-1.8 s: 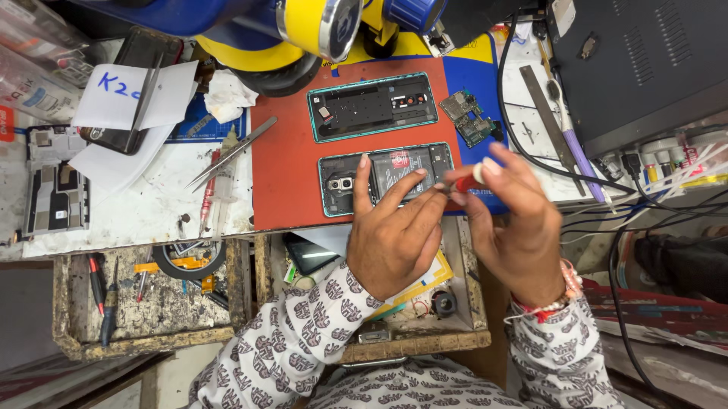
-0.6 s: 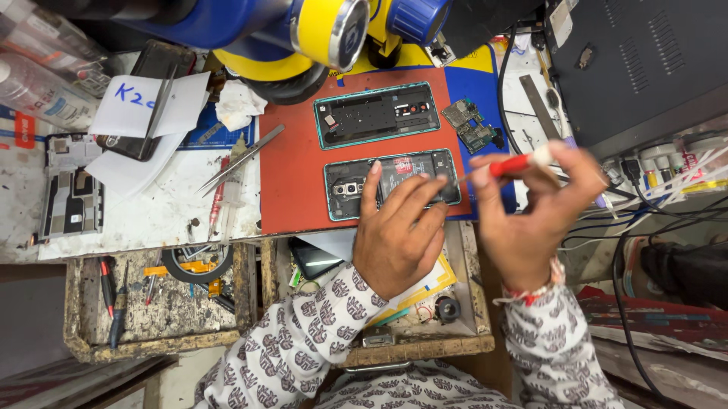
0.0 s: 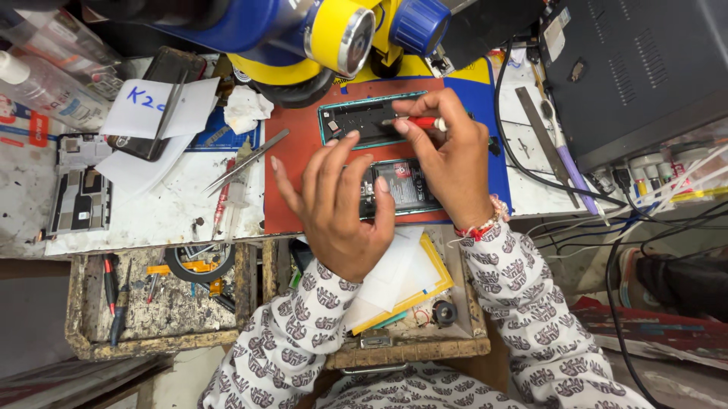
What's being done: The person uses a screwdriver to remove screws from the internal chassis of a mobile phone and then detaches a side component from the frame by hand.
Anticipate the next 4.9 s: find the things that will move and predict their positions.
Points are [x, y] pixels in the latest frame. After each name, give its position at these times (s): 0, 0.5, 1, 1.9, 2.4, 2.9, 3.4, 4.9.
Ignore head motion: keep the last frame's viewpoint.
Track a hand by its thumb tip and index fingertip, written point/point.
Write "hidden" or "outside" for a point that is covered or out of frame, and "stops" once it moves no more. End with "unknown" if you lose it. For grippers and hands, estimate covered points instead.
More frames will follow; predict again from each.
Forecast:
red and white precision screwdriver: [414, 122] [427, 119] [455, 172] [474, 162] [471, 158] [483, 155] [506, 154] [486, 185]
left hand: [379, 180]/[368, 160] [383, 180]/[374, 154] [386, 176]/[387, 171] [411, 200]/[415, 190] [419, 203]/[417, 197] [427, 209]/[426, 200] [468, 260]/[440, 162] [449, 233]/[452, 209]
right hand: [402, 117]/[415, 108] [420, 116]/[420, 100] [465, 167]/[467, 151] [484, 154]/[504, 120] [478, 153]/[508, 115] [472, 163]/[520, 119] [497, 162]/[559, 119] [466, 188]/[507, 159]

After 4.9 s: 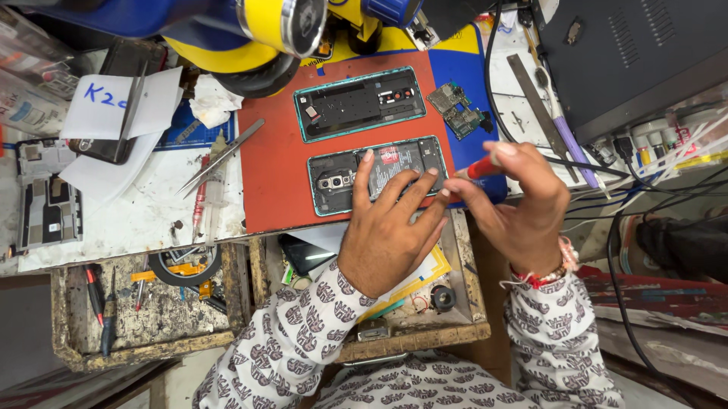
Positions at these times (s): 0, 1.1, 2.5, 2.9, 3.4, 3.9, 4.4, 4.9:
red and white precision screwdriver: [475, 172] [464, 161] [445, 116] [384, 121] [447, 162] [459, 161] stops
left hand: [440, 223]/[442, 197] [435, 221]/[440, 197] [422, 222]/[427, 197] [416, 215]/[419, 192] [390, 171]/[364, 145] [387, 176]/[379, 174] [389, 182]/[380, 179] [389, 186]/[386, 181]
right hand: [454, 175]/[497, 143] [457, 175]/[486, 131] [433, 114]/[457, 103] [377, 122]/[378, 108] [458, 159]/[469, 146] [466, 155]/[487, 136] [465, 156]/[491, 133] [461, 160]/[492, 131]

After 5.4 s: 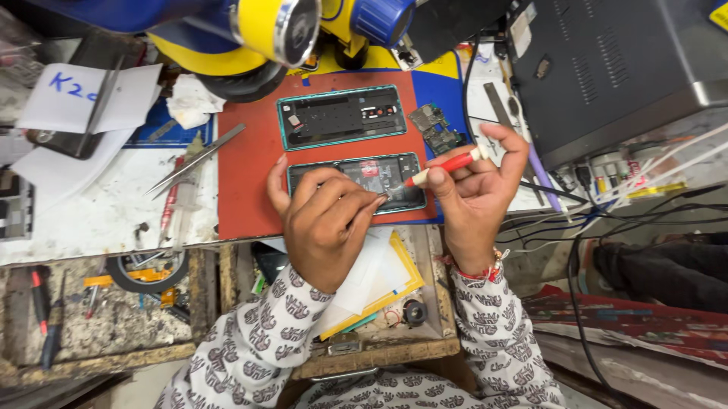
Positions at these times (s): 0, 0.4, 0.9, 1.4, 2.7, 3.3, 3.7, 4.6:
red and white precision screwdriver: [441, 170] [440, 156] [470, 148] [402, 169] [351, 197] [356, 202] [350, 200] [346, 154]
left hand: [379, 201]/[375, 200] [396, 205]/[378, 181] [343, 222]/[303, 161] [356, 232]/[327, 184] [351, 233]/[348, 218] [330, 222]/[326, 207] [326, 219]/[318, 206] [313, 212]/[305, 197]
right hand: [434, 166]/[482, 128] [431, 162]/[493, 115] [465, 152]/[530, 119] [401, 174]/[455, 131] [354, 197]/[351, 182] [345, 203]/[361, 187] [354, 205]/[352, 187] [339, 157]/[343, 150]

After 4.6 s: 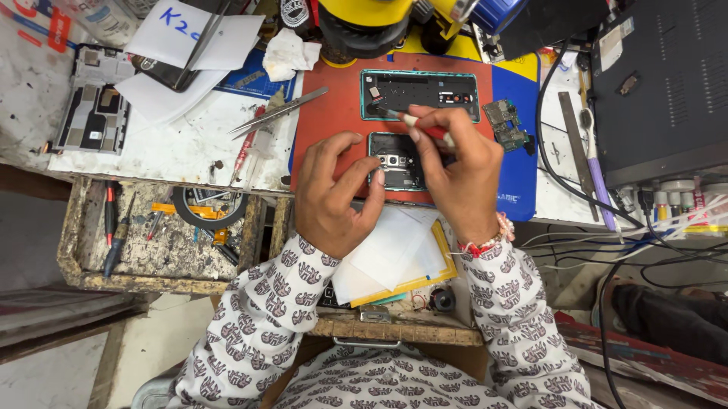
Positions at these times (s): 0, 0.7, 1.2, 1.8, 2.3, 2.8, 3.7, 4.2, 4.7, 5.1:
red and white precision screwdriver: [423, 125] [442, 168] [445, 174] [463, 181] [457, 189] [451, 151] [424, 154] [439, 153] [447, 145] [444, 151]
left hand: [377, 176]/[374, 160] [377, 168]/[365, 139] [374, 170]/[374, 162] [390, 187]/[388, 180] [388, 191]/[388, 184] [355, 168]/[366, 143] [383, 183]/[371, 159] [389, 183]/[383, 176] [390, 182]/[382, 174] [399, 193]/[381, 171]
right hand: [415, 127]/[422, 120] [441, 167]/[451, 162] [454, 173]/[474, 167] [462, 183]/[503, 160] [439, 194]/[502, 175] [437, 161]/[492, 134] [414, 165]/[457, 133] [423, 158]/[482, 127] [436, 148]/[495, 118] [430, 155]/[494, 127]

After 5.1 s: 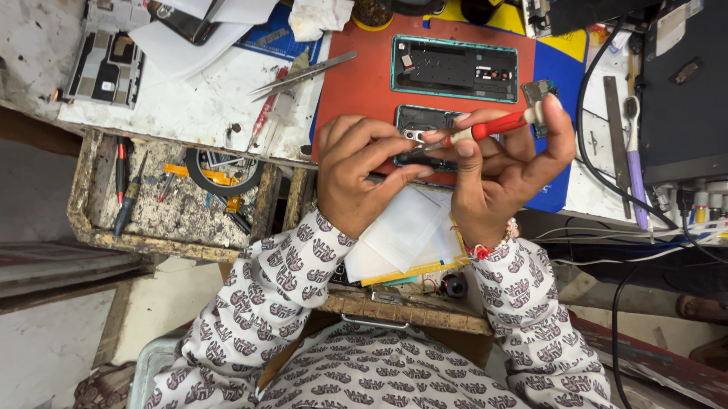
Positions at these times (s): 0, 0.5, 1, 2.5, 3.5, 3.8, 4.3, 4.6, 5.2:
red and white precision screwdriver: [480, 132] [481, 131] [479, 132] [418, 136] [422, 139] [417, 145] [463, 128] [482, 105] [486, 111]
left hand: [423, 175]/[407, 149] [411, 160]/[405, 152] [417, 161]/[409, 149] [421, 170]/[382, 76] [415, 174]/[387, 78] [413, 171]/[388, 77] [412, 173]/[390, 78] [414, 170]/[392, 83] [399, 139]/[392, 99]
right hand: [463, 135]/[541, 108] [465, 134]/[546, 104] [461, 136]/[543, 108] [406, 143]/[432, 108] [409, 154]/[444, 121] [407, 154]/[437, 124] [439, 134]/[478, 122] [478, 103]/[490, 95] [495, 110]/[508, 102]

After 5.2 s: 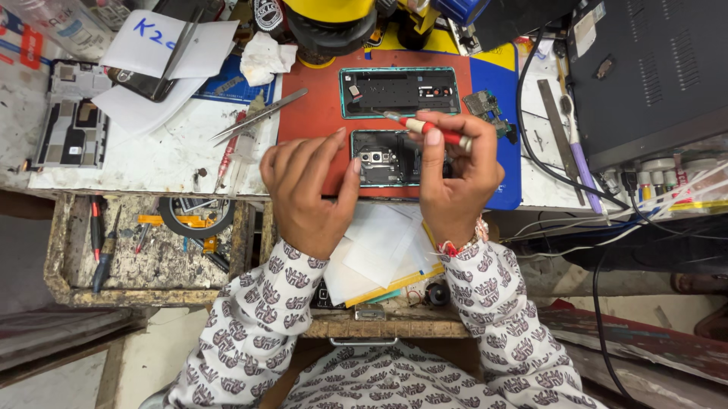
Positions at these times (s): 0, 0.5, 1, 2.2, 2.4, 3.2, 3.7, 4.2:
red and white precision screwdriver: [425, 128] [438, 120] [442, 115] [461, 124] [467, 120] [445, 127] [450, 118] [443, 120]
left hand: [354, 163]/[341, 129] [391, 102]/[387, 98] [385, 92]/[391, 86] [402, 119]/[390, 123] [412, 132]/[397, 125] [405, 100]/[391, 109] [402, 101]/[396, 126] [410, 110]/[380, 143]
right hand: [432, 127]/[443, 118] [446, 121]/[454, 114] [449, 120]/[458, 108] [461, 121]/[505, 100] [462, 120]/[523, 98] [434, 128]/[485, 98] [437, 127]/[482, 102] [431, 128]/[471, 101]

